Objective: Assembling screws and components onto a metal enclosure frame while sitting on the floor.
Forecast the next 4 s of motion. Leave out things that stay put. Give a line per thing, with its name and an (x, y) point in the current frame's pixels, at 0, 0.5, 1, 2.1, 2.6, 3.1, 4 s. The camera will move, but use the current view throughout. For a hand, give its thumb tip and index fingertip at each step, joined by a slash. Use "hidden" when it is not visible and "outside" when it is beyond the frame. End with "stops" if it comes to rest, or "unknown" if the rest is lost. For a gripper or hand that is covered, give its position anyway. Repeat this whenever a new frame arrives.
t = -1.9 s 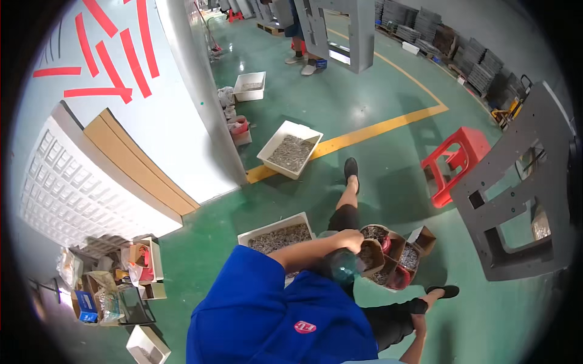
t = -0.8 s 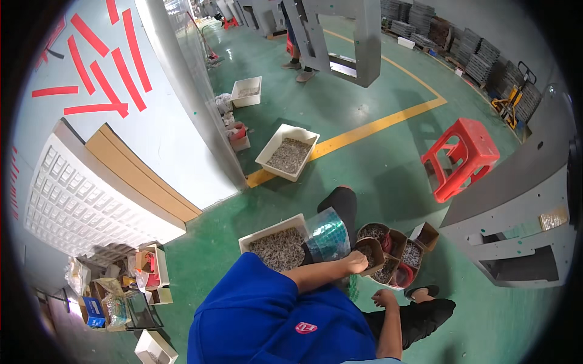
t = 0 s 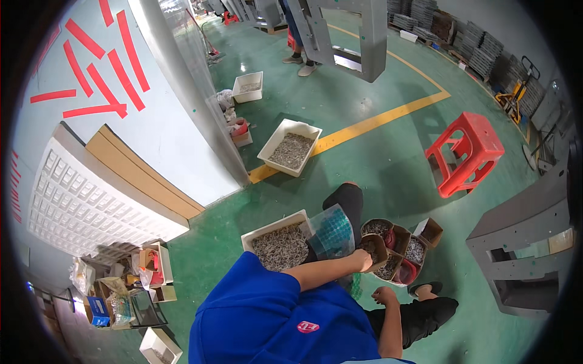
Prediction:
clear sheet of green dot stickers: (330, 234) (329, 234) (320, 226) (324, 228) (331, 231) (330, 232) (388, 172)
gray metal enclosure frame: (342, 36) (342, 36) (342, 36) (342, 36) (342, 36) (342, 36) (394, 70)
left hand: (363, 265)/(361, 265) (362, 266)/(359, 266) (350, 255)/(346, 251) (356, 263)/(353, 263) (359, 268)/(358, 267) (361, 267)/(358, 267) (424, 142)/(418, 116)
right hand: (372, 297)/(374, 297) (370, 297)/(372, 297) (359, 286)/(363, 282) (358, 296)/(361, 293) stops

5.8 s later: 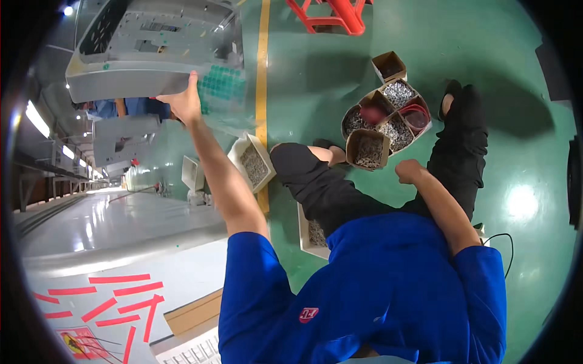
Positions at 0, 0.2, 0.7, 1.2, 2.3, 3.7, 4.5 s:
clear sheet of green dot stickers: (223, 94) (216, 100) (201, 128) (208, 164) (229, 147) (235, 152) (231, 154)
gray metal enclosure frame: (155, 50) (157, 43) (156, 66) (159, 72) (189, 37) (220, 32) (226, 28)
left hand: (196, 72)/(158, 101) (184, 77)/(151, 98) (180, 98)/(148, 111) (166, 127)/(155, 114) (202, 109)/(175, 89) (213, 107)/(192, 77) (222, 102)/(199, 68)
right hand: (404, 179)/(403, 176) (402, 178)/(401, 176) (403, 176)/(402, 175) (400, 175)/(399, 172) (335, 114)/(319, 97) (343, 118)/(319, 87) (351, 117)/(330, 87)

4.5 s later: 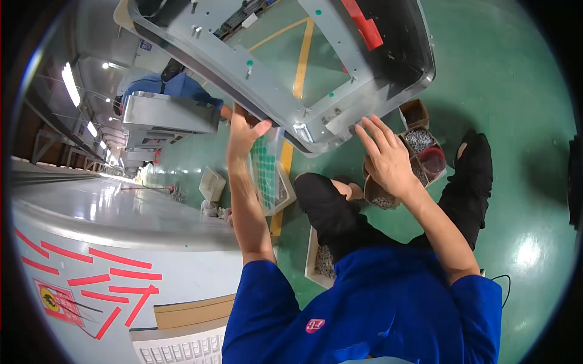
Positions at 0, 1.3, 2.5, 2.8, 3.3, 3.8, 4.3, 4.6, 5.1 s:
clear sheet of green dot stickers: (267, 168) (347, 194) (334, 194) (334, 199) (337, 202) (304, 152) (270, 125) (257, 136) (238, 184)
gray metal enclosure frame: (282, 59) outside (509, 40) (545, 102) stops
gray metal enclosure frame: (171, 114) (171, 114) (171, 114) (171, 114) (171, 114) (171, 114) (198, 97) (200, 98) (171, 128)
left hand: (269, 122)/(252, 88) (378, 137)/(327, 96) (337, 152)/(329, 151) (320, 173)/(311, 169) (328, 172)/(325, 176) (285, 106)/(260, 112) (244, 71)/(226, 86) (235, 98)/(223, 106) (207, 134)/(172, 164)
right hand: (374, 155)/(361, 127) (463, 115)/(465, 100) (493, 119)/(497, 117) (476, 142)/(478, 136) (475, 144)/(478, 139) stops

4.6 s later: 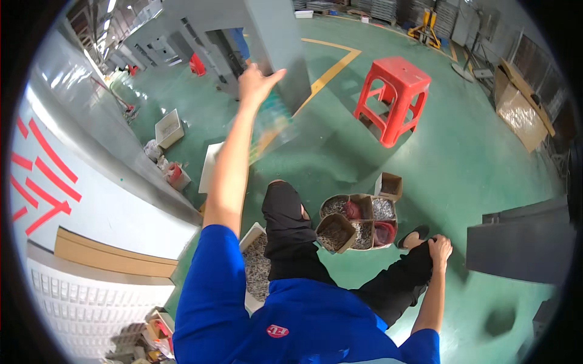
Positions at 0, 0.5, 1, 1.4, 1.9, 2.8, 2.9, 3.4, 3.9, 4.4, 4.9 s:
clear sheet of green dot stickers: (271, 123) (226, 157) (227, 122) (228, 126) (216, 146) (206, 139) (208, 139) (234, 139) (291, 162) (301, 184) (305, 155)
gray metal enclosure frame: (251, 47) (209, 51) (246, 43) (272, 54) (276, 76) (265, 52) (265, 56) (294, 65) (339, 57) (382, 61) (385, 62)
left hand: (282, 75)/(262, 72) (233, 86)/(174, 88) (232, 78)/(193, 67) (231, 86)/(212, 65) (219, 98)/(213, 74) (210, 93)/(205, 72) (210, 94)/(206, 73) (244, 94)/(234, 63) (335, 103)/(276, 67) (333, 141)/(330, 138) (314, 106)/(288, 94)

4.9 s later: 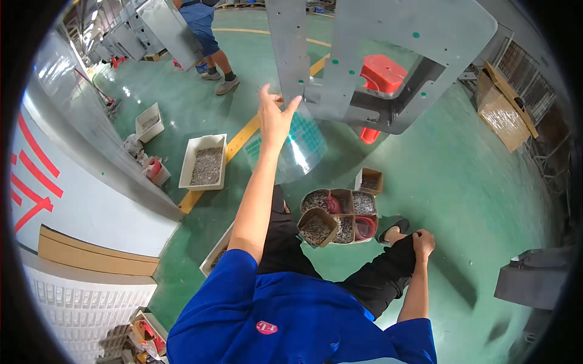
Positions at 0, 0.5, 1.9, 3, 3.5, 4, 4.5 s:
clear sheet of green dot stickers: (290, 147) (290, 173) (263, 211) (272, 210) (263, 212) (273, 212) (274, 211)
gray metal enclosure frame: (373, 59) (373, 55) (437, 118) stops
left hand: (300, 100)/(275, 87) (311, 124)/(288, 108) (290, 178)/(285, 182) stops

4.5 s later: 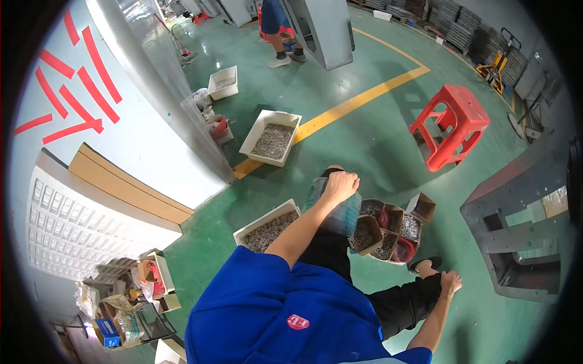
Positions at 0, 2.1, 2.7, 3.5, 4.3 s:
clear sheet of green dot stickers: (333, 206) (335, 206) (370, 138) (354, 165) (394, 135)
gray metal enclosure frame: (321, 31) (321, 31) (370, 47) (385, 58) (372, 56)
left hand: (358, 180)/(351, 182) (357, 179)/(352, 179) (368, 103)/(345, 75) (396, 134)/(397, 122) (420, 94)/(398, 72)

